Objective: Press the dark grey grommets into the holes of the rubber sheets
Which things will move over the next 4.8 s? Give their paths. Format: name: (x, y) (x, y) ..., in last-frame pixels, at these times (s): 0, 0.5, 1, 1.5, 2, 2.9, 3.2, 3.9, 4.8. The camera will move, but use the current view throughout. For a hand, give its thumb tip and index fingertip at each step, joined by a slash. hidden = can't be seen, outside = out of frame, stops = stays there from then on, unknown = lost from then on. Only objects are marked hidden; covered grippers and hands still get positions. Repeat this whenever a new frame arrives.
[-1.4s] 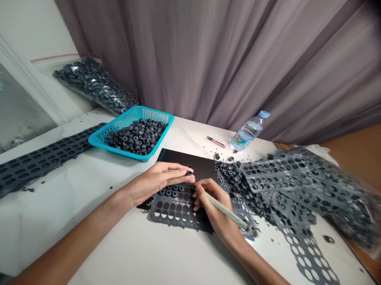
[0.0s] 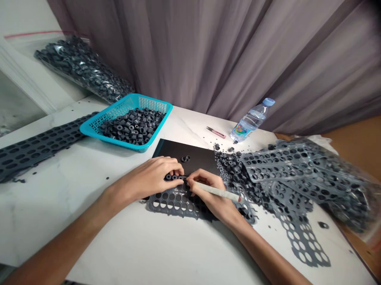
white craft knife: (217, 192) (222, 191) (221, 191) (220, 191) (221, 196) (214, 200) (213, 200) (213, 199) (212, 196)
dark grey grommet: (184, 180) (178, 148) (187, 162) (188, 162) hidden hidden hidden hidden hidden
left hand: (183, 179)/(182, 180) (176, 146)/(178, 145) (185, 157)/(191, 160) (187, 158)/(193, 161) (134, 121)/(138, 113) (169, 182)/(173, 183) (169, 181)/(172, 184) (181, 177)/(179, 181) (175, 184)/(176, 183)

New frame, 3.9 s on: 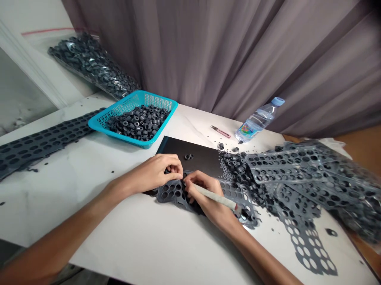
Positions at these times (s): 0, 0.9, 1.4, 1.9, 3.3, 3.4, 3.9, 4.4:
white craft knife: (214, 197) (214, 194) (219, 192) (217, 179) (215, 184) (215, 185) (220, 181) (216, 186)
dark grey grommet: hidden hidden hidden hidden hidden hidden (185, 174) (181, 181)
left hand: (183, 174)/(181, 178) (177, 180)/(179, 180) (181, 176)/(179, 177) (179, 174)/(181, 174) (181, 176)/(183, 176) (182, 175)/(182, 177) (182, 174)/(184, 174) (177, 179)/(178, 179)
right hand: (187, 181)/(187, 187) (187, 182)/(186, 186) (192, 179)/(191, 182) (192, 173)/(192, 174) (189, 176)/(188, 178) (188, 176)/(187, 179) (192, 173)/(192, 175) (191, 183)/(189, 184)

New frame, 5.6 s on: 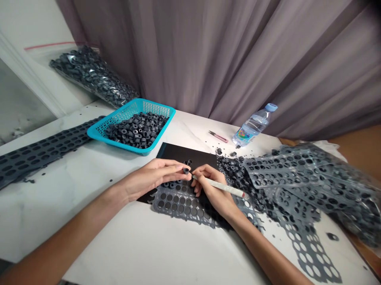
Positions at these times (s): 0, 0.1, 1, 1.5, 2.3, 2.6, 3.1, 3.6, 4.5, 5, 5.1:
white craft knife: (220, 186) (220, 186) (217, 189) (220, 189) (215, 189) (216, 190) (217, 190) (216, 190) (213, 195) (224, 186) (223, 186)
dark grey grommet: hidden hidden hidden hidden hidden hidden hidden (183, 181) (181, 178) (183, 169) (183, 170)
left hand: (184, 166)/(190, 168) (185, 166)/(191, 169) (147, 126)/(151, 124) (174, 166)/(177, 167) (181, 183)/(186, 181) (181, 183)/(185, 180) (183, 176)/(183, 179) (181, 178)/(184, 180) (179, 168)/(180, 173) (183, 166)/(189, 164) (183, 166)/(189, 166)
right hand: (195, 170)/(196, 176) (195, 171)/(195, 177) (192, 174)/(191, 179) (191, 179)/(190, 181) (189, 181)/(188, 185) (189, 182)/(188, 185) (190, 180)/(190, 184) (190, 183)/(190, 185) (188, 185)/(188, 189) (195, 170)/(194, 174) (194, 171)/(194, 175)

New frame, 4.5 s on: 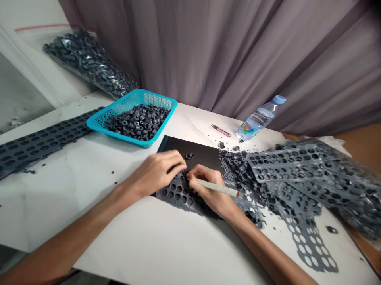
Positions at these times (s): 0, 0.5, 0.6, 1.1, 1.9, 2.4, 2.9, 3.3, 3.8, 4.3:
white craft knife: (216, 188) (227, 179) (227, 179) (224, 183) (220, 192) (212, 188) (212, 194) (215, 190) (213, 191) (216, 189)
dark grey grommet: (184, 171) (186, 161) (186, 162) (189, 164) hidden hidden hidden hidden hidden hidden
dark grey grommet: hidden hidden hidden hidden hidden hidden hidden (179, 180) (179, 181) (173, 145)
left hand: (181, 160)/(182, 165) (186, 158)/(191, 157) (186, 159)/(192, 159) (187, 159)/(193, 160) (161, 139)/(164, 135) (173, 180)/(178, 179) (177, 176)/(176, 180) (176, 178)/(178, 180) (176, 179)/(178, 181) (172, 143)/(171, 144)
right hand: (190, 178)/(190, 181) (198, 163)/(196, 167) (197, 164)/(196, 168) (195, 169)/(194, 175) (188, 178)/(187, 183) (184, 181)/(184, 185) (183, 182)/(183, 187) (184, 182)/(185, 185) (184, 180)/(182, 185) (186, 177)/(185, 181)

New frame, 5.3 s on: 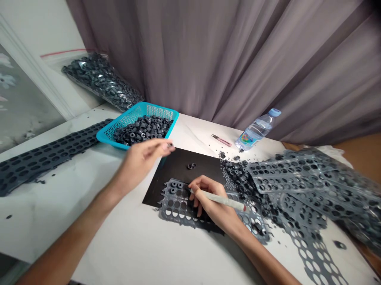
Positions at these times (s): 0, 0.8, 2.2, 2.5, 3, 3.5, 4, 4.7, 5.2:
white craft knife: (221, 199) (217, 196) (222, 198) (222, 198) (221, 200) (214, 208) (212, 209) (219, 203) (219, 202)
dark grey grommet: hidden (184, 189) (186, 168) (186, 168) hidden hidden hidden hidden hidden
dark grey grommet: (173, 191) (173, 191) (173, 191) (173, 191) (173, 191) (173, 191) (175, 195) (177, 166) (185, 174)
left hand: (167, 145)/(172, 142) (182, 186)/(182, 187) (187, 171)/(190, 162) (186, 170)/(189, 164) (140, 127)/(139, 116) (171, 173)/(170, 176) (171, 194)/(176, 197) (180, 164)/(181, 165) (186, 171)/(190, 172)
right hand: (192, 187)/(191, 190) (188, 187)/(187, 190) (195, 178)/(193, 184) (194, 180)/(193, 186) (192, 184)/(193, 190) (183, 197)/(183, 201) (182, 197)/(182, 202) (191, 181)/(190, 185) (194, 179)/(192, 185)

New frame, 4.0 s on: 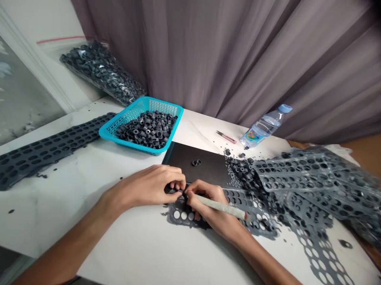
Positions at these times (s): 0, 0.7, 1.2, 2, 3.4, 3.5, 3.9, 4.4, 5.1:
white craft knife: (220, 207) (227, 201) (227, 200) (223, 200) (218, 195) (217, 196) (234, 192) (243, 205) (242, 203)
perforated grey rubber sheet: (220, 210) (222, 209) (222, 209) (222, 209) (222, 212) (223, 210) (223, 210) (223, 210) (228, 209)
dark grey grommet: (183, 192) (187, 162) (195, 171) hidden hidden hidden hidden hidden hidden
dark grey grommet: hidden hidden hidden hidden (186, 185) (187, 183) (179, 150) (191, 164) hidden
left hand: (177, 191)/(182, 194) (188, 161)/(188, 161) (193, 168)/(197, 169) (171, 143)/(174, 139) (186, 184)/(186, 185) (187, 174)/(186, 178) (181, 148)/(182, 145) (188, 160)/(197, 163) (189, 164)/(193, 162)
right hand: (188, 194)/(188, 200) (198, 178)/(196, 182) (200, 176)/(198, 182) (196, 180)/(196, 185) (191, 185)/(191, 190) (191, 186)/(192, 191) (203, 171)/(200, 175) (217, 172)/(207, 179) (235, 189)/(235, 192)

